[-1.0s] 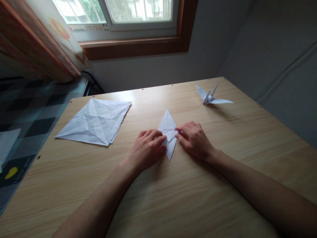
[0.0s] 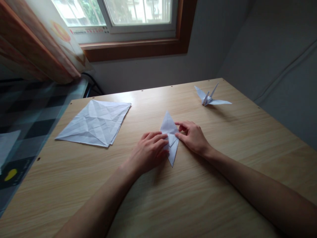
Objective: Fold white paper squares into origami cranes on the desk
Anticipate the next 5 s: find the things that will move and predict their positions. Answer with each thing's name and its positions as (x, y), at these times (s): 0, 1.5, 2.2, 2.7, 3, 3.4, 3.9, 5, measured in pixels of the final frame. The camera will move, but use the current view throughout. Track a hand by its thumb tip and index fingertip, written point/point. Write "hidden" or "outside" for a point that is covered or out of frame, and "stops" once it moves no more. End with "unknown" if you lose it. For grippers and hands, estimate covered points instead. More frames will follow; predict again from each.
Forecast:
left hand: (167, 150)/(168, 145) (163, 147)/(168, 138) (167, 152)/(170, 148) (165, 146)/(165, 149) (164, 144)/(165, 144) (166, 149)/(171, 144) stops
right hand: (176, 133)/(174, 126) (171, 154)/(175, 152) (172, 153)/(168, 134) (174, 146)/(178, 149) (175, 140)/(178, 143) (175, 140)/(177, 140) (174, 139)/(171, 128) (177, 136)/(171, 126)

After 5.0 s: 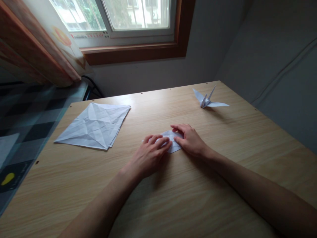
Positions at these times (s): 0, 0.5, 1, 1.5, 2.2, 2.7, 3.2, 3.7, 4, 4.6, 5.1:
left hand: (166, 152)/(172, 145) (167, 153)/(172, 145) (165, 152)/(169, 148) (166, 153)/(171, 148) (166, 154)/(173, 149) (166, 153)/(173, 149) (166, 153)/(172, 148) (166, 150)/(169, 146) (163, 149)/(168, 143) (165, 149)/(161, 153) (162, 148)/(168, 148)
right hand: (176, 138)/(170, 128) (176, 138)/(171, 139) (175, 142)/(170, 142) (175, 141)/(173, 131) (177, 142)/(175, 137) (177, 143)/(176, 134) (176, 143)/(173, 129) (177, 134)/(177, 136) (172, 144)/(174, 150) (173, 147)/(177, 151) (173, 145)/(169, 136)

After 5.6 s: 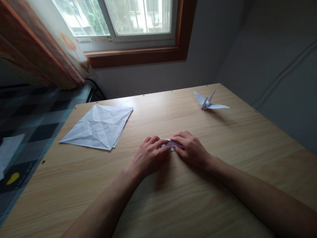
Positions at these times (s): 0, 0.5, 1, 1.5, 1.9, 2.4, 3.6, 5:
white folded origami paper: (171, 145) (171, 145) (170, 146) (169, 143) (165, 139) (169, 144) (168, 141) (160, 135)
left hand: (166, 152)/(171, 149) (167, 150)/(170, 150) (165, 150)/(168, 149) (165, 146)/(160, 140) (168, 142)/(167, 140) (167, 141)/(162, 143) (170, 143)/(162, 142) (168, 143)/(167, 139)
right hand: (174, 146)/(169, 141) (174, 147)/(170, 144) (173, 145)/(172, 144) (171, 143)/(170, 142) (168, 143)/(172, 140) (169, 140)/(173, 143) (169, 142)/(172, 140) (166, 151)/(167, 135)

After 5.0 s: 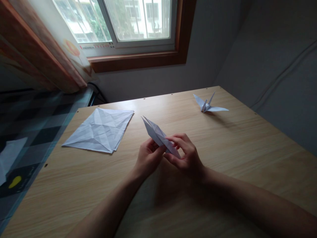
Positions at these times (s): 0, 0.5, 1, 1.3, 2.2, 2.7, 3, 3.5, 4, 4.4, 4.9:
white folded origami paper: (161, 138) (161, 138) (160, 140) (161, 142) (168, 152) (169, 151) (170, 151) (170, 148) (168, 151) (171, 151) (164, 146)
left hand: (169, 146)/(168, 142) (170, 147)/(168, 142) (167, 146)/(167, 141) (163, 143)/(164, 144) (165, 143)/(157, 140) (162, 153)/(166, 144) (167, 150)/(166, 145) (168, 146)/(163, 150) (166, 143)/(158, 136) (170, 146)/(166, 151) (161, 141)/(164, 140)
right hand: (167, 154)/(167, 138) (166, 154)/(164, 139) (173, 148)/(168, 148) (171, 146)/(176, 157) (171, 143)/(174, 136) (179, 146)/(170, 143) (174, 148)/(170, 143) (171, 145)/(173, 145) (170, 145)/(168, 139) (172, 144)/(177, 147) (175, 150)/(164, 146)

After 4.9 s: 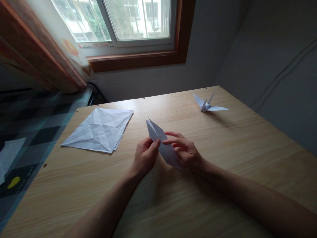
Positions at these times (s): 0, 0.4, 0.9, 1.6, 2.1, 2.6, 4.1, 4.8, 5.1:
white folded origami paper: (163, 145) (165, 149) (166, 134) (162, 144) (161, 150) (161, 150) (169, 147) (168, 138) (168, 144)
left hand: (160, 141)/(163, 140) (160, 141)/(158, 134) (168, 146)/(166, 146) (164, 143)/(161, 146) (158, 139)/(155, 146) (153, 135)/(155, 138) (171, 151)/(166, 151) (168, 148)/(167, 143) (168, 147)/(167, 153)
right hand: (175, 150)/(164, 145) (171, 148)/(165, 145) (170, 145)/(171, 147) (167, 153)/(167, 137) (166, 157)/(170, 157) (167, 155)/(171, 157) (171, 150)/(175, 152) (171, 148)/(176, 142) (171, 149)/(170, 139)

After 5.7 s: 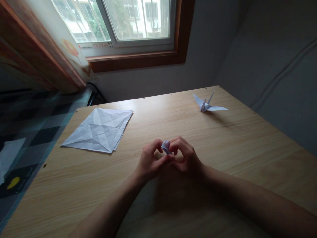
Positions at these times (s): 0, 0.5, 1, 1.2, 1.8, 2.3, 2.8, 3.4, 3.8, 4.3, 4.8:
white folded origami paper: (166, 147) (169, 151) (170, 152) (169, 152) (167, 151) (172, 133) (173, 132) (175, 136) (176, 133) (174, 149) (170, 159)
left hand: (174, 155)/(167, 153) (169, 151)/(167, 159) (169, 152)/(166, 162) (166, 152)/(166, 162) (168, 153)/(165, 159) (155, 138)/(155, 143) (152, 135)/(152, 141) (161, 142)/(157, 142) (156, 140)/(151, 138) (166, 148)/(159, 132) (173, 155)/(172, 156)
right hand: (168, 158)/(173, 156) (171, 158)/(172, 153) (171, 153)/(173, 155) (172, 154)/(174, 157) (173, 150)/(175, 154) (190, 127)/(192, 131) (194, 125)/(195, 129) (190, 126)/(193, 123) (195, 125)/(194, 124) (183, 131)/(183, 127) (178, 137)/(177, 127)

